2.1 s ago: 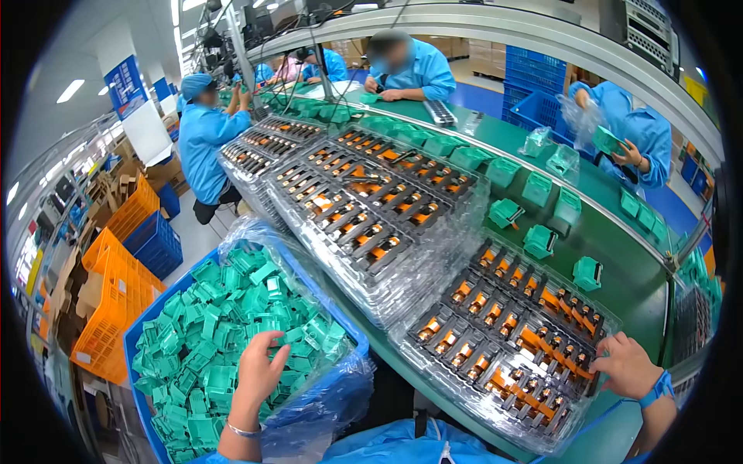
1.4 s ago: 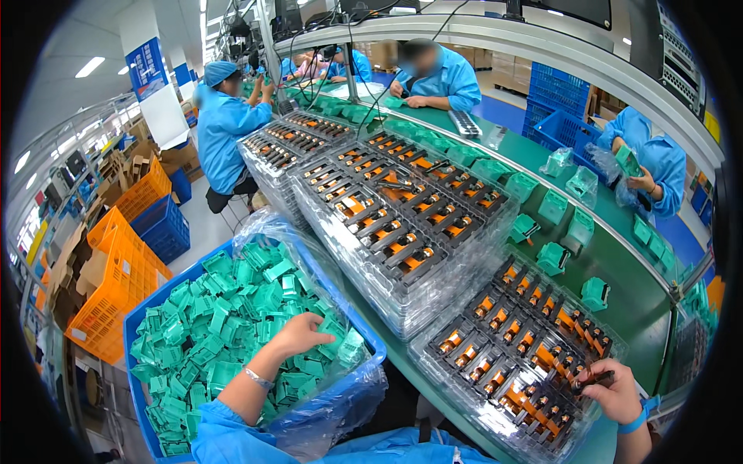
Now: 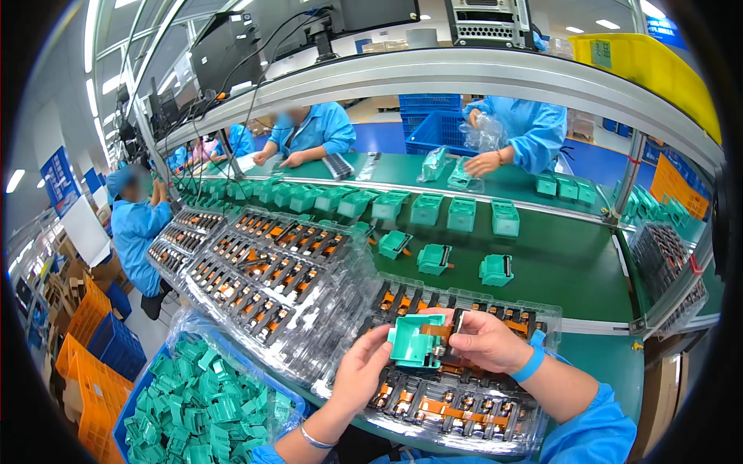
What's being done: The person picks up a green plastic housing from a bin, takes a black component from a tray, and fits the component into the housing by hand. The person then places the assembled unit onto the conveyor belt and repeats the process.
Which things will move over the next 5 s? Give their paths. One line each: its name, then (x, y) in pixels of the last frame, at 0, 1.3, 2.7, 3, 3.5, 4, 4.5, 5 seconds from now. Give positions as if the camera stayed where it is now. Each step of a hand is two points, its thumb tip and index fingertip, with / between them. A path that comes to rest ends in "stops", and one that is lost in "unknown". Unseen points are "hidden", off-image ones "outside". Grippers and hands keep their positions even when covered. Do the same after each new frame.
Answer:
green plastic housing: (416, 341) (420, 351) (522, 262) (516, 275) (502, 276) stops
green plastic housing: hidden hidden hidden hidden hidden hidden (282, 408) (390, 376)
black component with orange ribbon: (450, 333) (445, 336) (535, 259) (529, 271) (508, 274) stops
black component with orange ribbon: hidden hidden hidden hidden (526, 361) (527, 339) (460, 365) (446, 356)
left hand: (385, 345)/(379, 323) (413, 379)/(401, 360) (237, 461)/(217, 444) outside/(216, 445) (221, 449)/(208, 437) (164, 437)/(156, 428) (243, 408)/(264, 391) (346, 381)/(374, 369)
right hand: (451, 332)/(432, 317) (441, 352)/(445, 331) (529, 262)/(537, 263) (522, 274)/(531, 279) (538, 379)/(525, 371) (528, 351)/(532, 342) (477, 387)/(464, 382) (420, 408)/(406, 401)

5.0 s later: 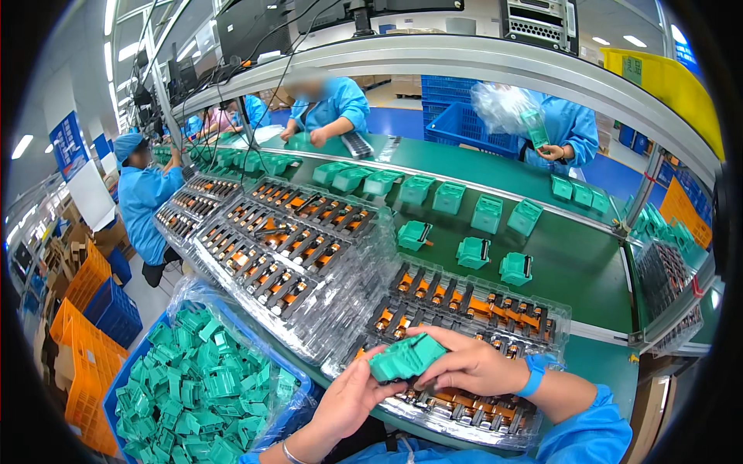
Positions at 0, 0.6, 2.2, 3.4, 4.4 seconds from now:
green plastic housing: (406, 357) (399, 346) (527, 257) (543, 277) (527, 268)
black component with orange ribbon: (449, 340) (471, 313) (538, 260) (562, 274) (573, 260)
left hand: (361, 360)/(389, 350) (386, 361)/(378, 350) (294, 384)/(281, 368) (187, 359)/(177, 347) (416, 356)/(419, 335)
right hand: (435, 392)/(422, 384) (458, 343)/(458, 329) (547, 269)/(553, 266) (552, 278)/(554, 279) (546, 327)/(547, 315)

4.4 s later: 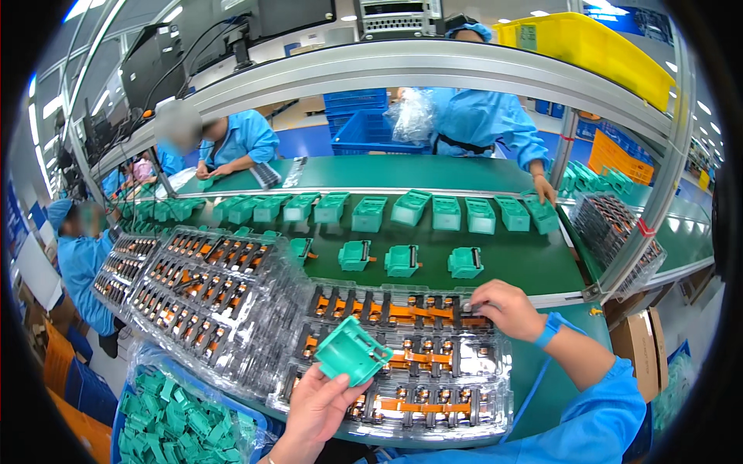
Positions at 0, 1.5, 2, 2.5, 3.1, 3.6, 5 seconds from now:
green plastic housing: (352, 351) (365, 359) (371, 359) (447, 295) (496, 261) (464, 265) (464, 265)
black component with orange ribbon: (474, 307) (388, 343) (395, 342) (468, 285) (509, 258) (477, 262) (477, 262)
black component with orange ribbon: hidden hidden hidden hidden hidden (446, 351) (359, 362)
left hand: (344, 376)/(343, 355) (367, 387)/(355, 373) (371, 390)/(342, 362) (349, 390)/(334, 378) (187, 454)/(175, 446) (181, 443)/(165, 433) (326, 425)/(317, 418)
right hand: (479, 314)/(476, 303) (389, 360)/(388, 337) (401, 355)/(402, 343) (473, 294)/(472, 290) (505, 258)/(509, 260) (462, 351)/(450, 352) (366, 367)/(359, 362)

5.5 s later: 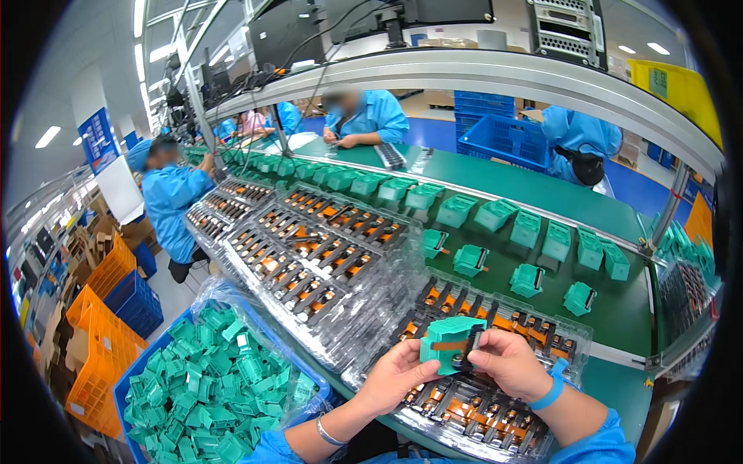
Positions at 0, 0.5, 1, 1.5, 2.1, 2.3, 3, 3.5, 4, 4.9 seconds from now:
green plastic housing: (450, 345) (441, 340) (442, 346) (447, 356) (492, 347) (543, 317) (578, 298) (569, 290) stops
black component with orange ribbon: (471, 346) (489, 327) (474, 337) (472, 348) (518, 339) (563, 308) (590, 298) (580, 289) stops
left hand: (437, 365)/(439, 345) (428, 366)/(420, 350) (428, 375)/(421, 356) (433, 383)/(426, 363) (398, 389)/(379, 361) (324, 399)/(315, 387) (213, 353)/(204, 344) (216, 315)/(198, 312) (202, 342)/(197, 320) (184, 321)/(181, 318)
right hand: (471, 356)/(470, 352) (487, 349)/(490, 337) (474, 354)/(478, 347) (468, 360)/(471, 349) (515, 363)/(512, 348) (555, 329)/(556, 321) (595, 295)/(595, 299) (621, 312)/(620, 312) (587, 331)/(586, 332) (560, 327)/(562, 318)

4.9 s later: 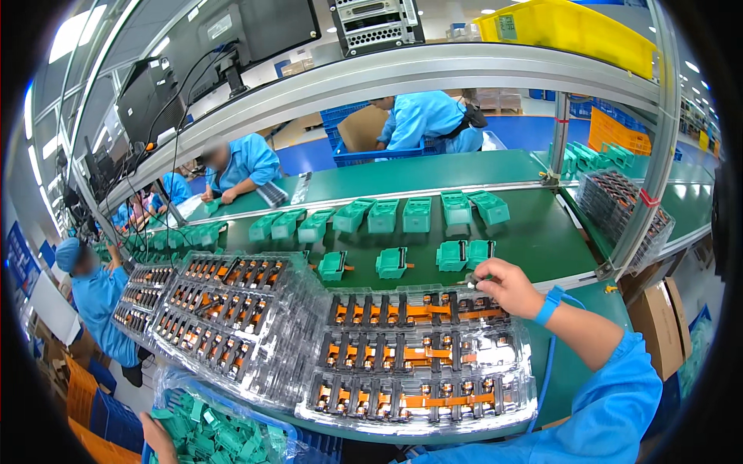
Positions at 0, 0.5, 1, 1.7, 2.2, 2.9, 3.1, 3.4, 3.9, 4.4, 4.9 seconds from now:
green plastic housing: hidden (302, 420) (373, 352) (385, 357) (388, 362) (447, 292) (498, 233) (498, 251) (467, 262) stops
black component with orange ribbon: (475, 281) (429, 287) (414, 324) (400, 340) (405, 346) (464, 279) (511, 226) (510, 245) (479, 258) stops
black component with orange ribbon: hidden hidden hidden hidden hidden hidden hidden hidden (447, 304) (461, 277) (415, 327)
left hand: (155, 420)/(151, 419) (274, 408)/(293, 394) (370, 367)/(349, 350) (387, 374)/(362, 352) (389, 381)/(366, 357) (366, 377)/(350, 363) (335, 404)/(321, 393) (260, 439)/(249, 433) (256, 443)/(247, 437) (160, 463)/(147, 458) outside/(152, 463)
right hand: (478, 290)/(475, 282) (438, 281)/(434, 286) (419, 344)/(418, 330) (410, 348)/(411, 339) (410, 359)/(411, 350) (474, 295)/(470, 288) (511, 237)/(516, 232) (506, 246)/(512, 245) (465, 305)/(454, 305) (471, 279)/(465, 274) (423, 332)/(415, 325)

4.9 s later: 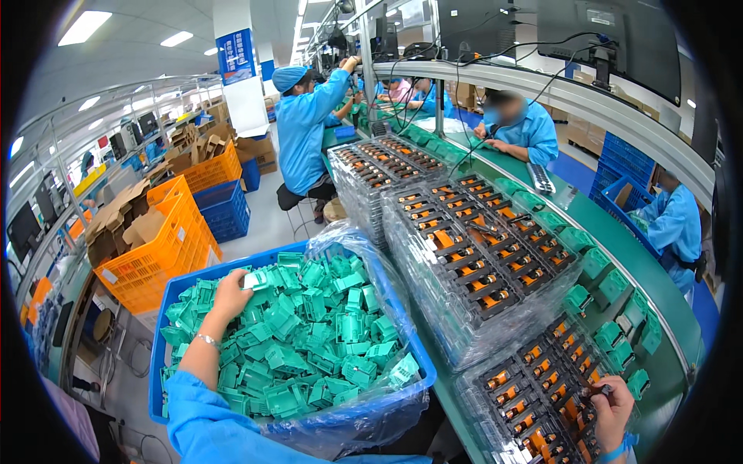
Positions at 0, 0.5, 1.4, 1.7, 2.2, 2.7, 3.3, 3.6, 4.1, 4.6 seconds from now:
green plastic housing: (260, 281) (497, 356) (534, 389) (537, 380) (536, 392) (534, 400) (570, 406) (646, 366) (638, 396) (643, 385)
black component with orange ribbon: (597, 391) (554, 417) (582, 389) (583, 389) (565, 388) (559, 400) (590, 407) (659, 375) (646, 401) (650, 390)
left hand: (252, 289)/(246, 274) (486, 354)/(482, 320) (518, 398)/(518, 385) (523, 402)/(518, 387) (521, 415)/(520, 396) (518, 423)/(520, 403) (508, 427)/(517, 399) (486, 417)/(491, 408) (352, 371)/(354, 364) (370, 373)/(374, 365)
right hand: (596, 399)/(599, 390) (553, 428)/(551, 415) (584, 390)/(583, 375) (573, 400)/(579, 391) (559, 402)/(565, 393) (550, 409)/(558, 406) (582, 427)/(585, 418) (656, 381)/(661, 381) (643, 399)/(646, 402) (602, 403)/(598, 395)

